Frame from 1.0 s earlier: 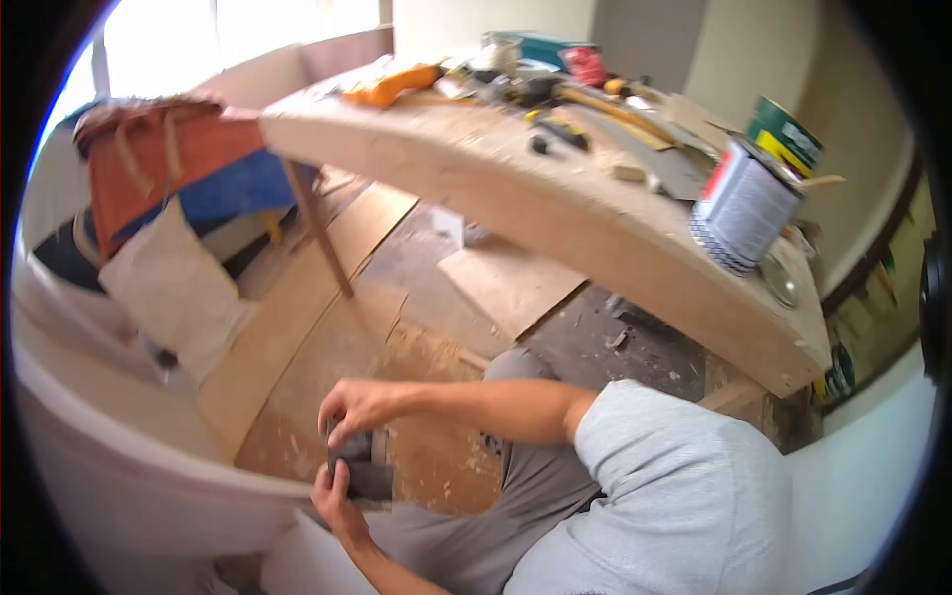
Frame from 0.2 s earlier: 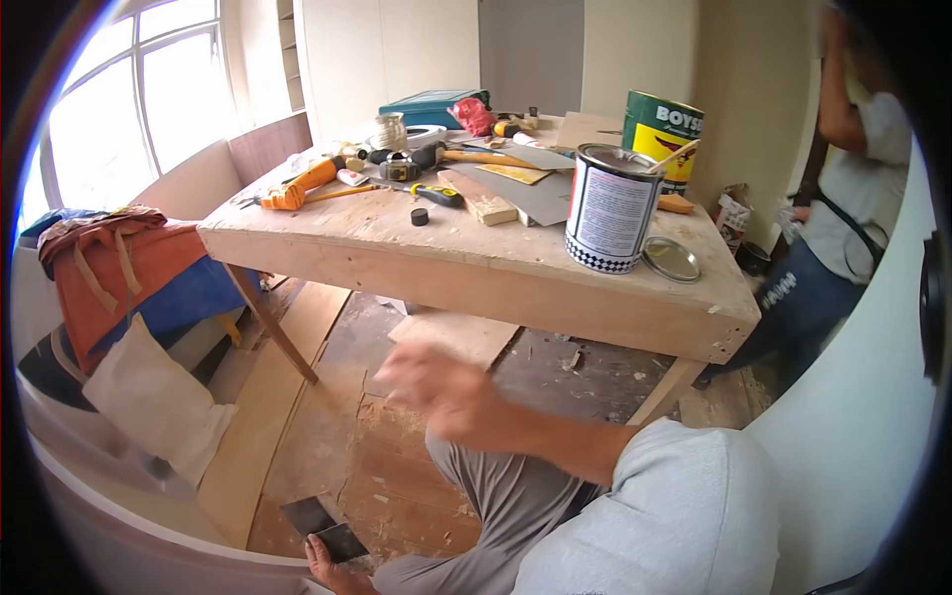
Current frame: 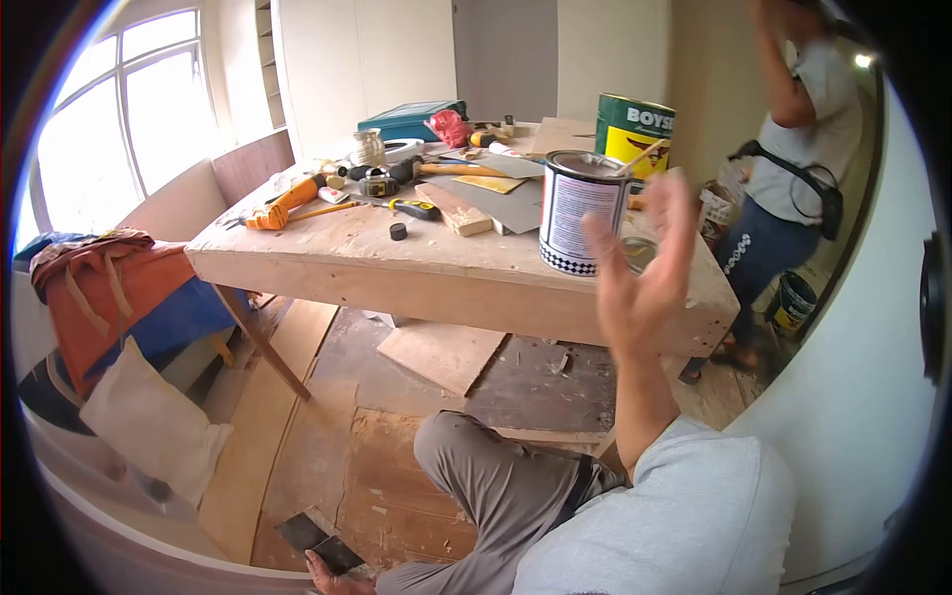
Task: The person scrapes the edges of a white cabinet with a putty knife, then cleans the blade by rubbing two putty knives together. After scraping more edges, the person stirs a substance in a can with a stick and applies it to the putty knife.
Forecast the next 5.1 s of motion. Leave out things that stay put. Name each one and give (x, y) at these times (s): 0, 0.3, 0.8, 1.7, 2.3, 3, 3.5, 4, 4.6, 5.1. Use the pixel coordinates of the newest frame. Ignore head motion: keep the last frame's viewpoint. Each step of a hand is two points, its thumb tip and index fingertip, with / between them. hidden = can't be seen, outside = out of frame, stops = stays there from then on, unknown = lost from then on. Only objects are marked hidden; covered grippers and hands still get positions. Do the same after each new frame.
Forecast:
open metal can with white and red label: (580, 213) (582, 215) (393, 363) outside stops
wooden stirring stick: (643, 156) (588, 177) (426, 254) outside outside outside outside outside outside outside
flat metal putty knife: (339, 556) (344, 553) (361, 539) (323, 549) (347, 527) (343, 530) (359, 551) (347, 512) (325, 518) (317, 522)
flat metal putty knife: (300, 531) (308, 528) (324, 519) (282, 532) (299, 474) (308, 519) (314, 519) (320, 518) (303, 521) (297, 532)
left hand: (308, 552)/(311, 536) (315, 548)/(315, 532) (324, 533)/(335, 531) (293, 553)/(296, 544) (326, 530)/(325, 525) (325, 543)/(321, 530) (328, 532)/(331, 522) (336, 529)/(333, 525) (322, 533)/(320, 524) (315, 542)/(309, 533)
right hand: (568, 232)/(643, 184) (569, 182)/(621, 153) (414, 364)/(401, 258) (310, 587)/(265, 555) (303, 466)/(304, 462) (322, 501)/(325, 504) (288, 538)/(292, 536) outside outside outside

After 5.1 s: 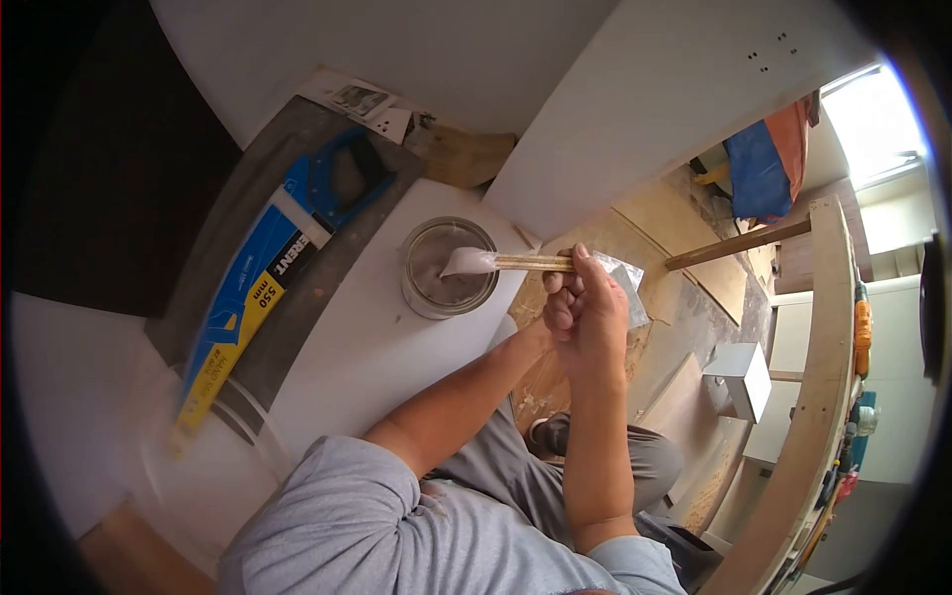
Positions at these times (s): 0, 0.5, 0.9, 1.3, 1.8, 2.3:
wooden stirring stick: (516, 262) (539, 262) (707, 293) (650, 314) (644, 312) (653, 313)
flat metal putty knife: (634, 308) (628, 288) (622, 287) (623, 298) stops
flat metal putty knife: (623, 275) (621, 254) (622, 250) (629, 260) (633, 254) (638, 259)
left hand: (613, 296)/(614, 285) (606, 285)/(616, 277) (618, 295)/(616, 263) (625, 303)/(627, 275) stops
right hand: (587, 245)/(568, 262) (609, 258)/(590, 264) (746, 316)/(732, 313) (690, 336)/(678, 332) (675, 337)/(663, 333) (670, 335)/(672, 327)

